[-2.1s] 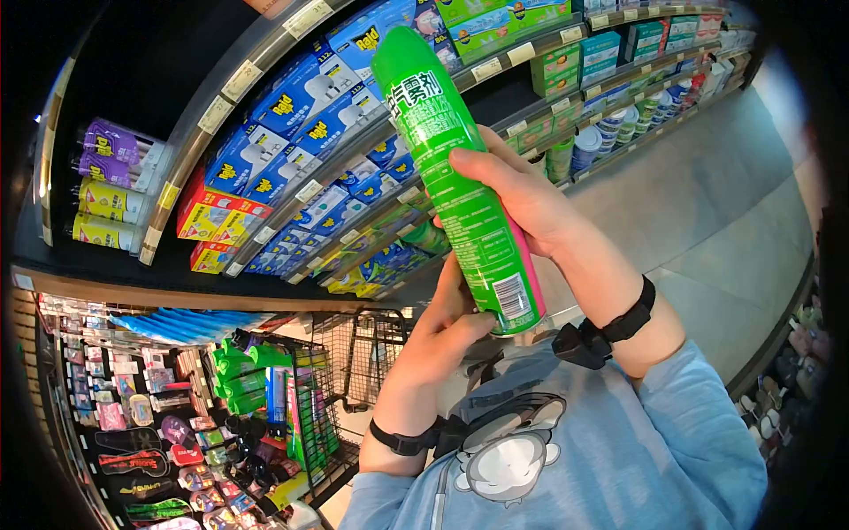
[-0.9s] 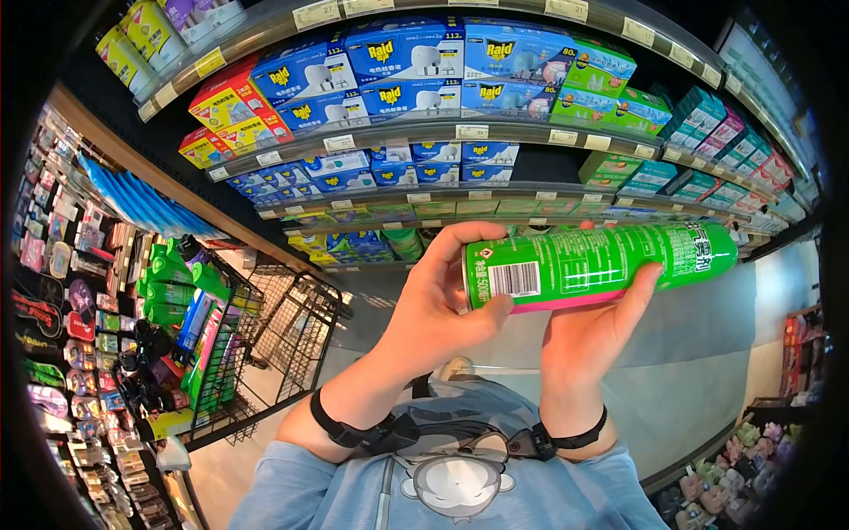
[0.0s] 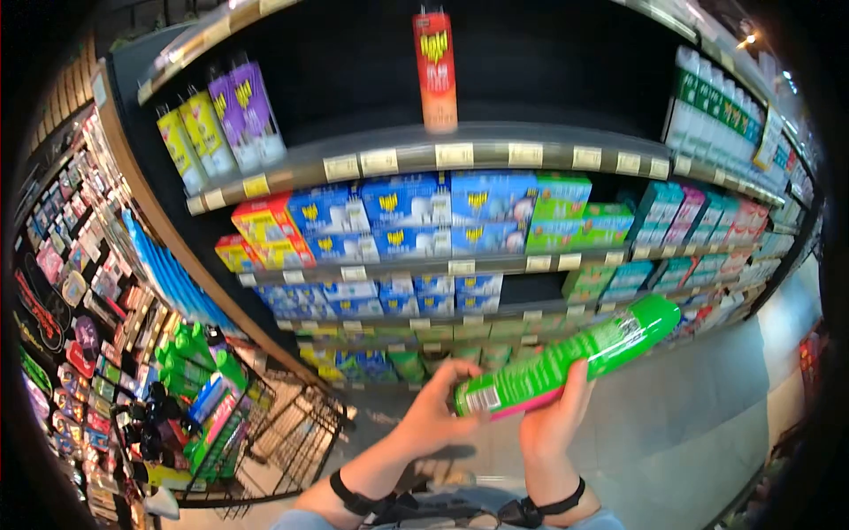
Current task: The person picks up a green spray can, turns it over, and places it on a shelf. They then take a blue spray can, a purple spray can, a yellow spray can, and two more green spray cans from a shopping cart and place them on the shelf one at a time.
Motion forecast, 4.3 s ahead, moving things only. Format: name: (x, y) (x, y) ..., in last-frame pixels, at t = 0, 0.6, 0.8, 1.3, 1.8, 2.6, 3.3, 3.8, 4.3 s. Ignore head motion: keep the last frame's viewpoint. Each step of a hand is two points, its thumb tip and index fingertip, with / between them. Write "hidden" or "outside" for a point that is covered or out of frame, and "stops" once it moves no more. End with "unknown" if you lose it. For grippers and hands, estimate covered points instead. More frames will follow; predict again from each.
green and pink spray can: (568, 360) (580, 352) (584, 355) (583, 310) (551, 125) (521, 51) (508, 52) stops
left hand: (488, 415)/(479, 373) (519, 447)/(511, 392) (524, 464)/(524, 408) (545, 424)/(532, 374) (546, 231)/(532, 199) (522, 113)/(507, 88) (517, 123)/(498, 101) (508, 118)/(490, 97) (505, 113)/(482, 78)
right hand: (591, 366)/(583, 341) (548, 395)/(595, 347) (540, 409)/(573, 356) (550, 347)/(575, 314) (522, 197)/(543, 160) (508, 91)/(524, 61) (508, 104)/(513, 81) (504, 106)/(512, 90) (517, 90)/(542, 69)

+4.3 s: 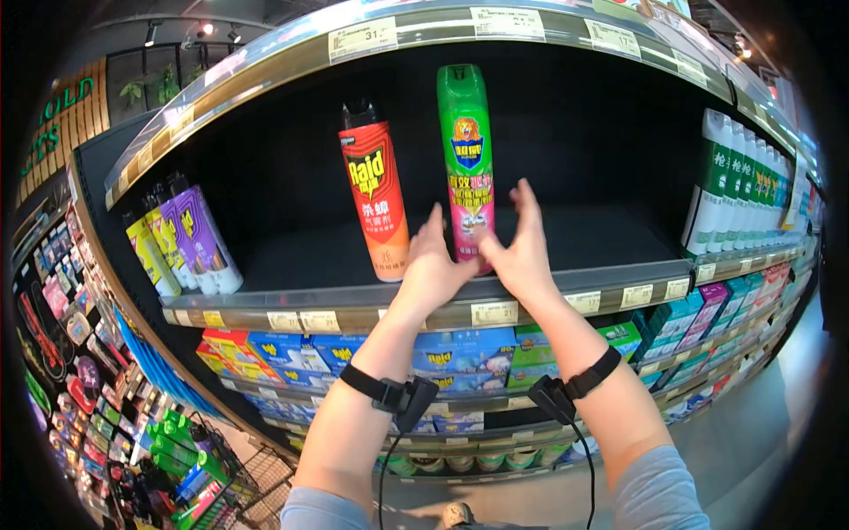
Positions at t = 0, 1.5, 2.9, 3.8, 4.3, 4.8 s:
blue Raid spray can: (190, 485) (190, 485) (171, 481) (131, 505) (149, 513) outside
left hand: (471, 255)/(440, 206) outside outside outside/(159, 524) outside outside
right hand: (480, 230)/(521, 187) outside (178, 493)/(158, 477) (110, 479)/(114, 483) (136, 520)/(143, 504) (150, 516)/(155, 514)

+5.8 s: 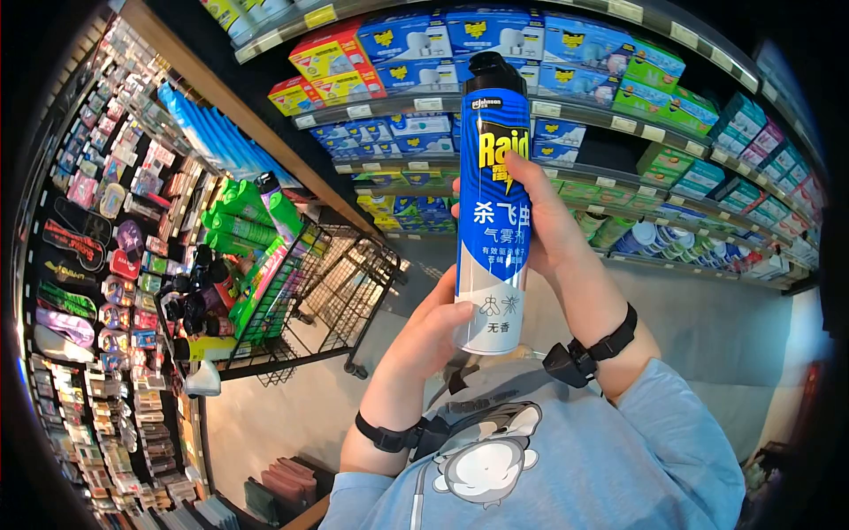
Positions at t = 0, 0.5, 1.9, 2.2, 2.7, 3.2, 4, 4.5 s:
blue Raid spray can: (494, 208) (581, 193) (699, 241) (700, 239) (686, 221) (677, 199) (595, 81) (503, 39)
left hand: (467, 299)/(484, 261) (586, 302)/(536, 239) (652, 339)/(654, 260) (656, 334)/(655, 258) (652, 316)/(645, 252) (664, 299)/(640, 232) (566, 175)/(533, 112) (486, 137)/(476, 89)
right hand: (506, 149)/(465, 166) (606, 166)/(578, 157) (717, 213)/(660, 205) (715, 216)/(666, 199) (689, 211)/(648, 203) (680, 203)/(655, 189) (571, 103)/(618, 96) (469, 67)/(534, 42)

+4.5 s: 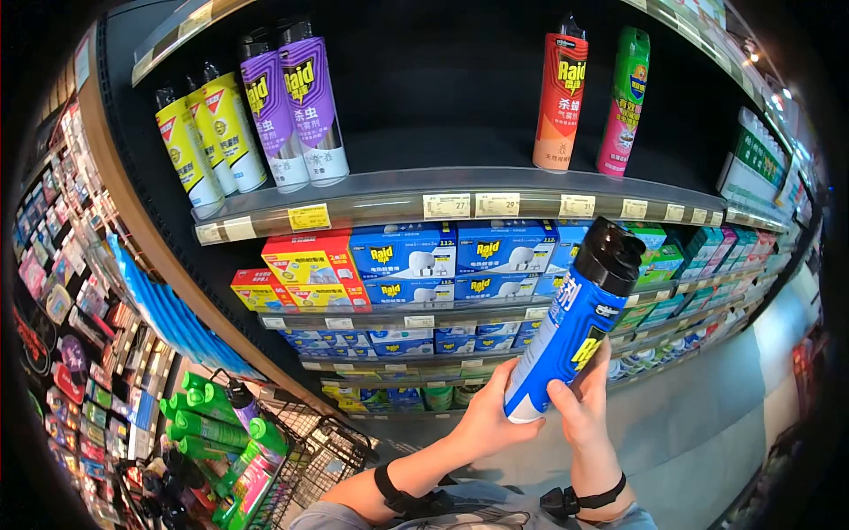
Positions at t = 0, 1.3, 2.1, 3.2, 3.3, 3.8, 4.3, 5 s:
blue Raid spray can: (570, 325) (489, 79) (487, 84) (490, 91) stops
left hand: (542, 422)/(520, 360) (495, 153)/(479, 112) (487, 146)/(466, 109) (414, 290)/(420, 259) (395, 353)/(393, 329) (349, 461)/(346, 451) outside outside
right hand: (553, 384)/(594, 319) (482, 120)/(507, 79) (481, 130)/(505, 103) (526, 153)/(548, 127) (512, 242)/(520, 211) (532, 394)/(526, 391) (478, 466)/(472, 468) (321, 495)/(317, 488)

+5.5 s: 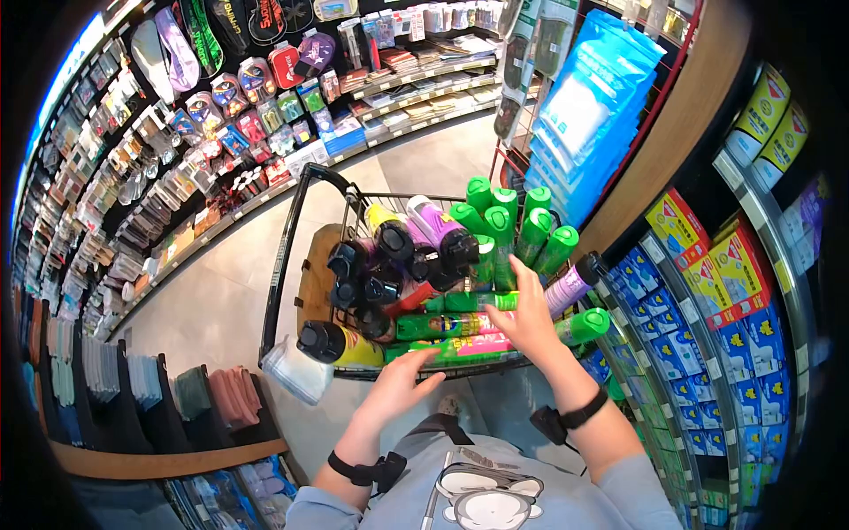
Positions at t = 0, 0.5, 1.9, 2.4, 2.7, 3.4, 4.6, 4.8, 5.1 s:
purple Raid spray can: (440, 229) (437, 230) (645, 299) (680, 342) (696, 353) (680, 357) (664, 359) (662, 345) (666, 320)
left hand: (442, 378)/(436, 352) (433, 352)/(431, 328) (603, 393)/(622, 345) (665, 392)/(665, 385) (659, 419)/(652, 371) (666, 363)/(661, 345) (669, 334)/(669, 333) (664, 362)/(649, 347) (671, 360)/(666, 353)
right hand: (490, 309)/(515, 257) (459, 270)/(458, 222) (696, 344)/(675, 281) (711, 344)/(677, 323) (735, 373)/(708, 319) (719, 342)/(691, 328) (710, 338)/(683, 328) (698, 318)/(679, 318) (710, 305)/(688, 304)

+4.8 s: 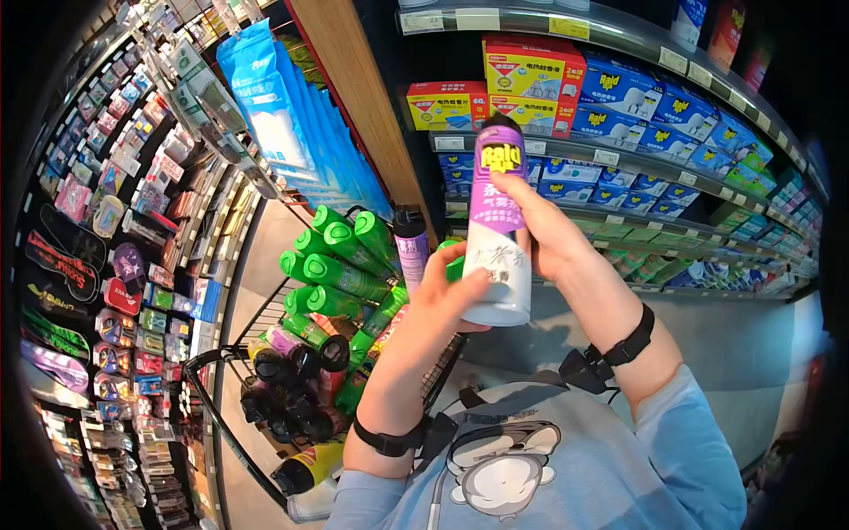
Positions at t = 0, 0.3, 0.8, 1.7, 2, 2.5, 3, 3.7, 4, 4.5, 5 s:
purple Raid spray can: (499, 225) (471, 209) (481, 218) (556, 47) outside outside outside outside outside outside outside
left hand: (482, 264)/(474, 251) (470, 267)/(490, 243) (434, 231)/(512, 239) (598, 150)/(543, 95) (641, 71)/(592, 2) outside outside outside outside outside outside
right hand: (494, 173)/(481, 193) (479, 157)/(474, 173) (474, 159)/(452, 198) (577, 134)/(585, 71) (635, 25)/outside outside outside outside outside outside outside

